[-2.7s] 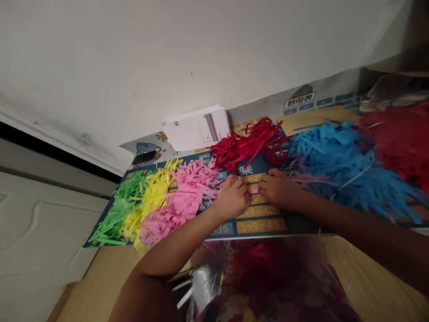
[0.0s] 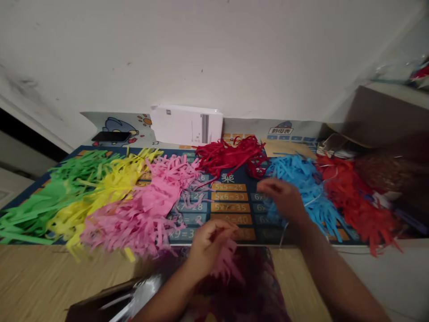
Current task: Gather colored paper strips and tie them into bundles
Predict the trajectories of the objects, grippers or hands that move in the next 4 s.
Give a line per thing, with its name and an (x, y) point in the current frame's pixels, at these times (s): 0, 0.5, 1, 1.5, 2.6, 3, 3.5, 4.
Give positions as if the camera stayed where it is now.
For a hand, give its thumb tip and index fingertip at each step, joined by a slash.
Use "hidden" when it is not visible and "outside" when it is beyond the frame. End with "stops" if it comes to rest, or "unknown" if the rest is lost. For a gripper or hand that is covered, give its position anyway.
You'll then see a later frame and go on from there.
small bundle of pink paper strips: (226, 257) (224, 245) (216, 253) (221, 252) (217, 223) (222, 206) stops
thin gold tie: hidden hidden (259, 164) (236, 219) (241, 192) (236, 183) (236, 185) (236, 187)
left hand: (234, 230)/(235, 234) (230, 217)/(229, 226) (226, 212)/(225, 217) (233, 219)/(236, 220) (239, 194)/(241, 197) (235, 182)/(237, 184) (236, 184)/(236, 186) (238, 187)/(237, 188)
right hand: (258, 187)/(254, 190) (252, 161)/(252, 165) (257, 167)/(253, 168) (240, 221)/(241, 217) (244, 195)/(243, 193) (238, 182)/(239, 181) (238, 184)/(237, 183) (236, 189)/(235, 187)

